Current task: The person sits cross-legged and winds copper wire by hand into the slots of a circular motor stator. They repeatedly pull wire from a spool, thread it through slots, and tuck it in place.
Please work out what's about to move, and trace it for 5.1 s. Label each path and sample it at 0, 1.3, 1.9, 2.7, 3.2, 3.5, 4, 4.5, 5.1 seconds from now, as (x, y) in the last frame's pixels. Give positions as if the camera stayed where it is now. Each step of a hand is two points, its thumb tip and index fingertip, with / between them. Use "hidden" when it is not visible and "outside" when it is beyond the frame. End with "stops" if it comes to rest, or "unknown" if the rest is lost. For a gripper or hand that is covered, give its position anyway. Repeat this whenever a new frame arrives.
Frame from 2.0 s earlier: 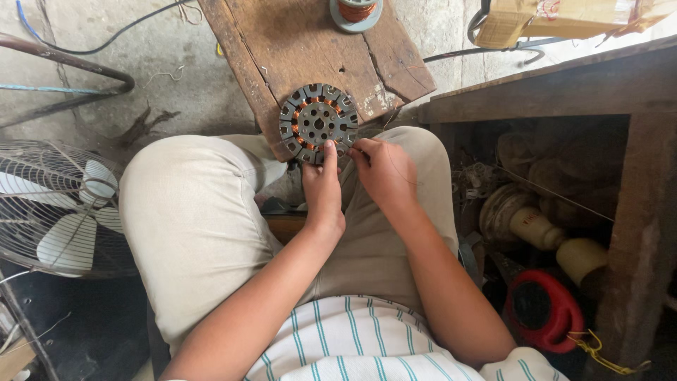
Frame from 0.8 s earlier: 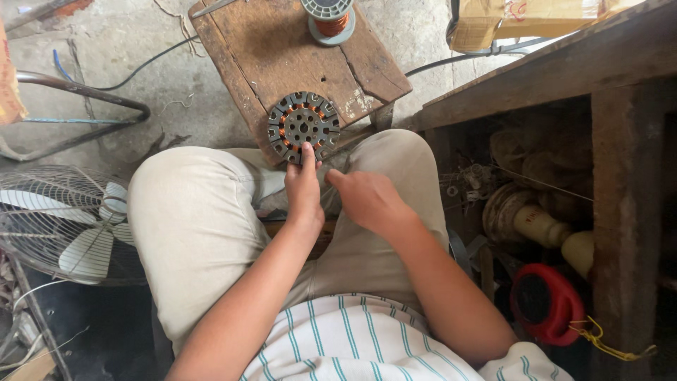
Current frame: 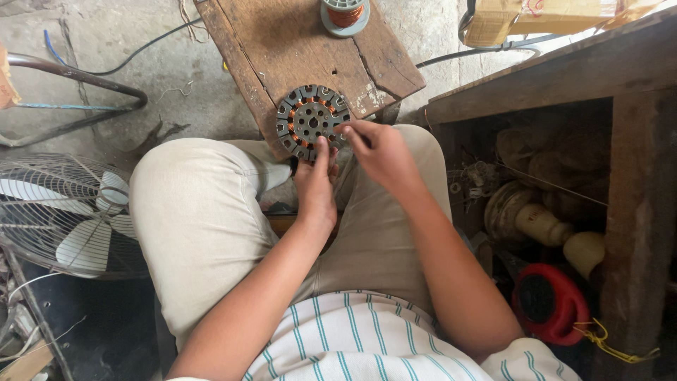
thin copper wire strand: (340, 129) (341, 155) (336, 171) (364, 128) (347, 167) (341, 153) (344, 151) (329, 173) (309, 135)
left hand: (320, 143)/(323, 141) (327, 145)/(323, 138) (307, 143)/(328, 155) (320, 146)/(319, 144) (321, 145)/(317, 140) (321, 145)/(322, 144) (323, 146)/(321, 144) (315, 142)/(324, 147) (315, 140)/(327, 147)
right hand: (346, 130)/(340, 128) (322, 176)/(327, 177) (350, 192)/(344, 181) (371, 124)/(369, 132) (348, 175)/(362, 179) (344, 158)/(346, 160) (317, 163)/(315, 167) (343, 197)/(335, 183) (319, 136)/(314, 137)

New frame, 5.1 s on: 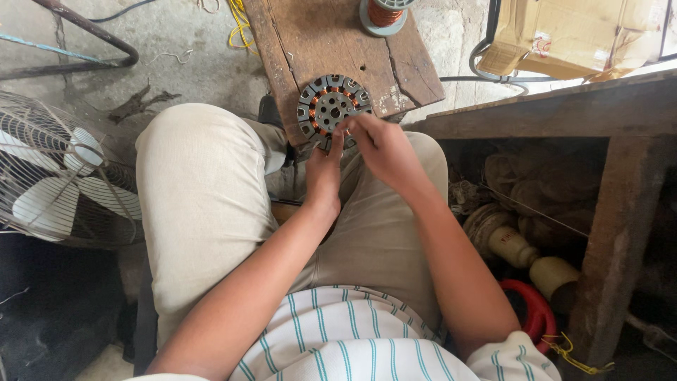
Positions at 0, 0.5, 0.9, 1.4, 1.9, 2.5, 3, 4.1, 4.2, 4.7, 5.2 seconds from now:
thin copper wire strand: (343, 125) (359, 129) (372, 145) (353, 149) (351, 154) (356, 151) (353, 148) (348, 111) (352, 116) (367, 128) (369, 119)
right hand: (353, 127)/(345, 127) (367, 139)/(356, 132) (372, 148)/(377, 152) (351, 160)/(354, 162) (340, 175)/(343, 171) (365, 157)/(358, 157) (360, 148)/(356, 153) (358, 114)/(345, 115) (359, 117)/(348, 115) (375, 125)/(364, 136) (372, 113)/(365, 122)

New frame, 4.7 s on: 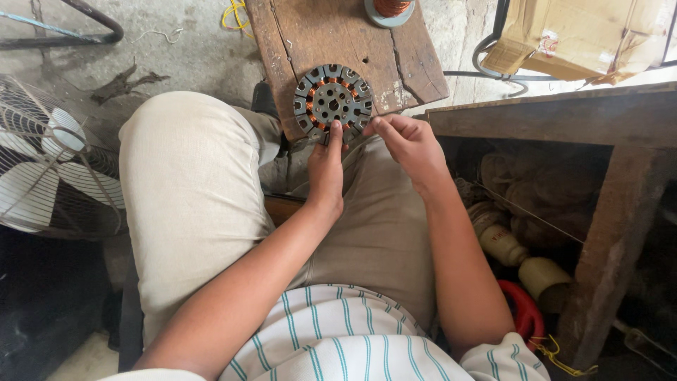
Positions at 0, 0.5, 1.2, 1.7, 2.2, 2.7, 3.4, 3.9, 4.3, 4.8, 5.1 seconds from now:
thin copper wire strand: (370, 125) (372, 116) (363, 135) (360, 135) (347, 144) (350, 150) (353, 120) (364, 96) (362, 96) (369, 90) (377, 90)
left hand: (334, 125)/(344, 128) (347, 128)/(347, 136) (345, 129)/(346, 131) (345, 129)/(347, 134) (326, 130)/(329, 128) (324, 131)/(344, 136) (326, 127)/(346, 135) (327, 132)/(344, 132) (347, 143)/(378, 155) (374, 122)/(354, 150) (399, 106)/(372, 123)
right hand: (378, 123)/(366, 134) (376, 110)/(367, 118) (362, 137)/(373, 149) (358, 143)/(368, 152) (336, 161)/(340, 162) (364, 169)/(358, 160) (360, 114)/(352, 125) (360, 100)/(378, 116) (361, 100)/(378, 116) (367, 96)/(384, 109) (370, 96)/(387, 111)

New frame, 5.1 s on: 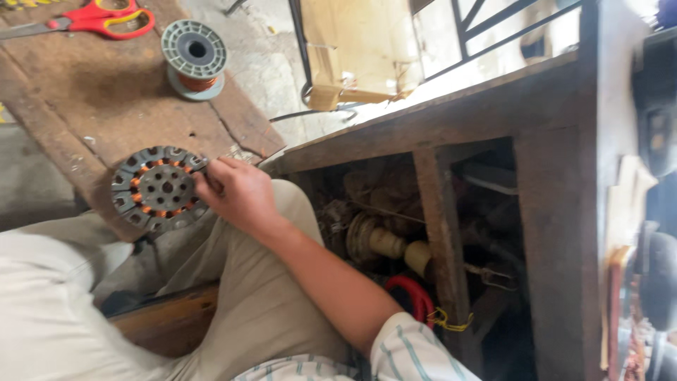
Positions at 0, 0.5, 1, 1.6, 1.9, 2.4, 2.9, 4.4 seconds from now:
round slotted motor stator with copper coils: (164, 188) (176, 185) (184, 180) (182, 187) (162, 188) (155, 191) (156, 197) (160, 195)
thin copper wire strand: (202, 169) (214, 168) (219, 164) (219, 169) (201, 168) (195, 172) (194, 174) (199, 179)
left hand: (230, 180)/(209, 204) (194, 183)/(176, 199) (186, 190)/(168, 198) (206, 231)/(192, 226) (232, 272)/(219, 251) (208, 236)/(215, 229) (219, 238)/(227, 234) (181, 217)/(181, 203)
right hand: (196, 177)/(221, 186) (207, 175)/(232, 185) (215, 172)/(238, 181) (214, 178)/(239, 187) (196, 176)/(222, 185) (190, 184)/(216, 190) (190, 184)/(217, 190) (197, 187)/(216, 189)

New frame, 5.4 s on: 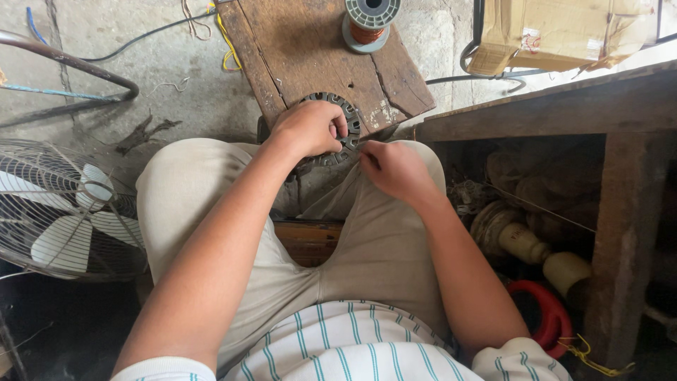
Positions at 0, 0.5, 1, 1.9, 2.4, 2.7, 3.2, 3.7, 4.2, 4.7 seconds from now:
thin copper wire strand: (362, 149) (344, 154) (333, 170) (342, 176) (337, 136) (353, 139) (353, 131) (358, 155) (344, 158) (340, 168)
left hand: (337, 150)/(338, 136) (335, 148)/(339, 138) (339, 146)/(342, 139) (337, 143)/(340, 137) (330, 133)/(340, 136) (332, 149)/(339, 142) (336, 150)/(337, 140) stops
right hand: (361, 157)/(366, 157) (343, 168)/(345, 171) (345, 192)/(340, 182) (363, 197)/(343, 177) (341, 145)/(334, 151) (358, 141)/(352, 147) (355, 130)/(352, 133) (358, 159)/(366, 164) (334, 173)/(333, 174) (353, 190)/(340, 176)

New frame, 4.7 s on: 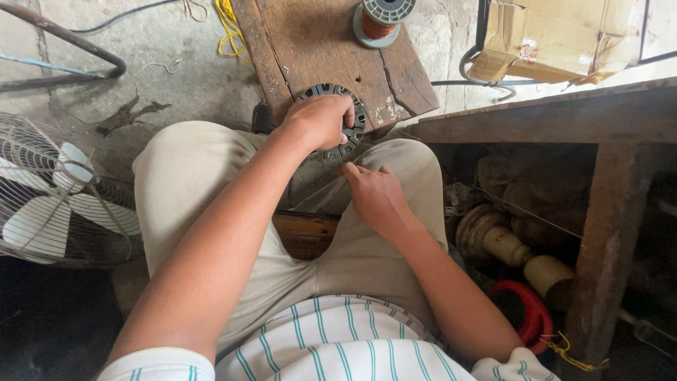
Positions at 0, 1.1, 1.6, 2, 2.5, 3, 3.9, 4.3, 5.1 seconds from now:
thin copper wire strand: (345, 164) (370, 149) (365, 150) (341, 157) (345, 163) (346, 133) (367, 148) (358, 146) (343, 162)
right hand: (356, 186)/(345, 172) (371, 152)/(376, 152) (364, 154)/(370, 157) (340, 170)/(340, 172) (354, 184)/(345, 173) (356, 138)/(348, 136) (371, 150)/(368, 154) (355, 155)/(359, 156) (352, 171)/(343, 165)

